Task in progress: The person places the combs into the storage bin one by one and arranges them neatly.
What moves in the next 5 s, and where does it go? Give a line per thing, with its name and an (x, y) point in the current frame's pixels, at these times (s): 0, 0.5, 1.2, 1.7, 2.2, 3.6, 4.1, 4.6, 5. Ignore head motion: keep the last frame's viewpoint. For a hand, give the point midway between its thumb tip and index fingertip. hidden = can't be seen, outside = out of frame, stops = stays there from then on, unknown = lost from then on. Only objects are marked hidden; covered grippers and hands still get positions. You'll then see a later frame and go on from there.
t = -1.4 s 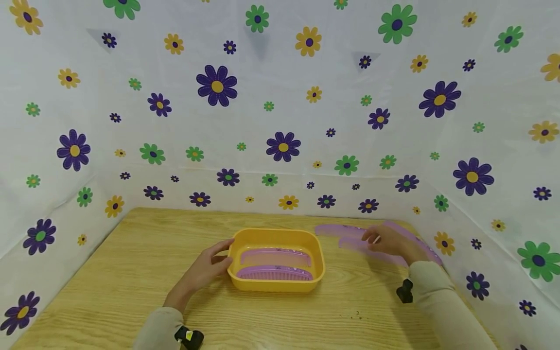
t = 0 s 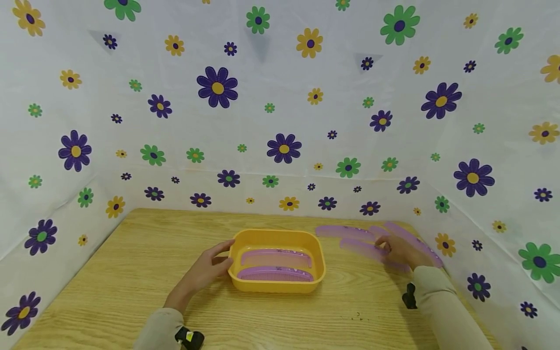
translucent purple comb: (374, 250) (373, 252) (372, 261) (367, 253) (357, 239) (330, 232) (320, 231) (309, 232) (301, 234)
right hand: (379, 250) (378, 251) (377, 257) (371, 246) (360, 233) (334, 225) (323, 224) (311, 226) (304, 227)

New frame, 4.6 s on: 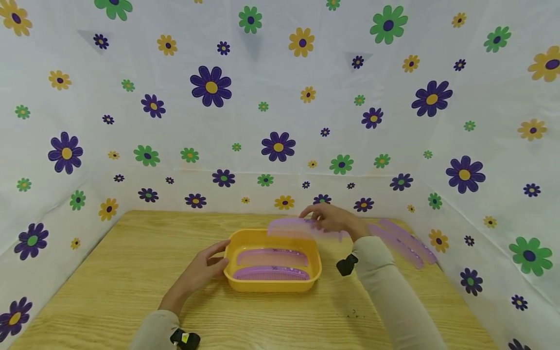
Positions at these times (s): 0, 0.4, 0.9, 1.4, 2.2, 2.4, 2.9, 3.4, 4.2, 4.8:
translucent purple comb: (305, 227) (297, 230) (289, 235) (279, 241) (273, 246) (272, 246) (272, 251) (273, 252) (272, 254) (273, 256)
right hand: (307, 221) (300, 222) (291, 227) (283, 231) (278, 235) (278, 235) (279, 239) (280, 242) (280, 245) (286, 230)

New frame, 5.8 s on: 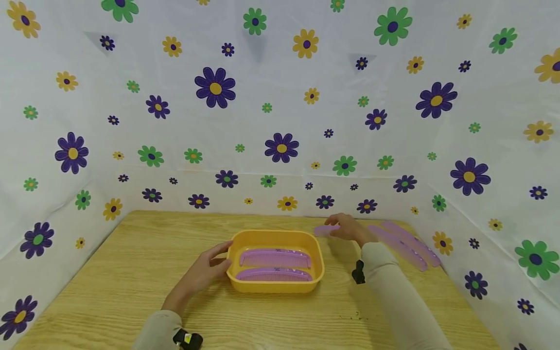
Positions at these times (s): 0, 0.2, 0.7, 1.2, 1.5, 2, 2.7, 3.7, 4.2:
translucent purple comb: (340, 230) (341, 231) (343, 231) (343, 231) (344, 234) (346, 245) (351, 248) (355, 230) (349, 227)
right hand: (327, 227) (332, 227) (337, 230) (341, 229) (343, 232) (343, 243) (349, 240) (354, 223) (348, 219)

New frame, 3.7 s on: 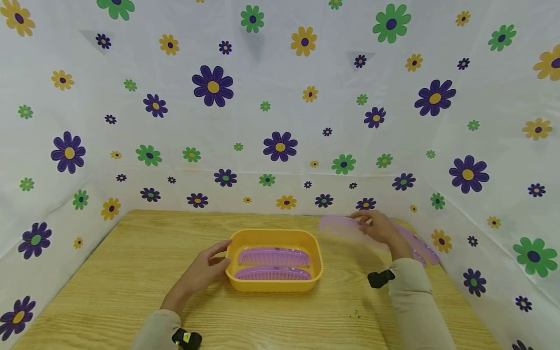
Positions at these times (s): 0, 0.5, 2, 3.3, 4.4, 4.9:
translucent purple comb: (353, 228) (348, 226) (315, 245) (282, 256) (278, 264) (277, 268)
right hand: (353, 222) (347, 217) (312, 233) (284, 242) (279, 251) (280, 254)

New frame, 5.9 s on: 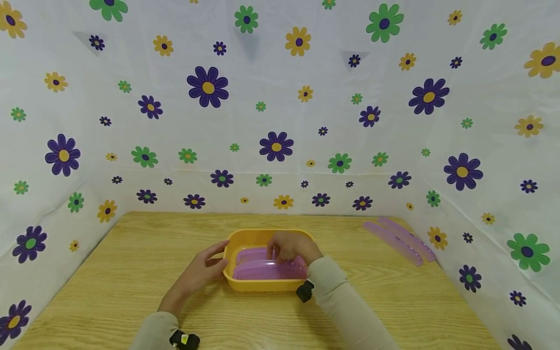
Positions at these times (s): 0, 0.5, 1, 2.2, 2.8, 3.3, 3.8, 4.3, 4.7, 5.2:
right hand: (275, 259) (274, 262) (275, 262) (314, 241) (348, 239) (362, 239) (372, 237) (381, 236) (385, 238) (390, 240)

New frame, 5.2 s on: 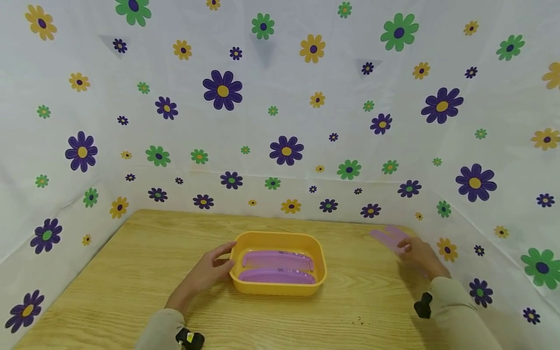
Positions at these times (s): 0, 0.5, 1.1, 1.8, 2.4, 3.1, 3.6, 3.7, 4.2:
translucent purple comb: (402, 250) (402, 250) (402, 251) (400, 253) (399, 253) (392, 247) (382, 240) (380, 237) (368, 235)
right hand: (398, 248) (401, 248) (403, 249) (404, 253) (405, 248) (397, 240) (385, 233) (384, 232) (371, 229)

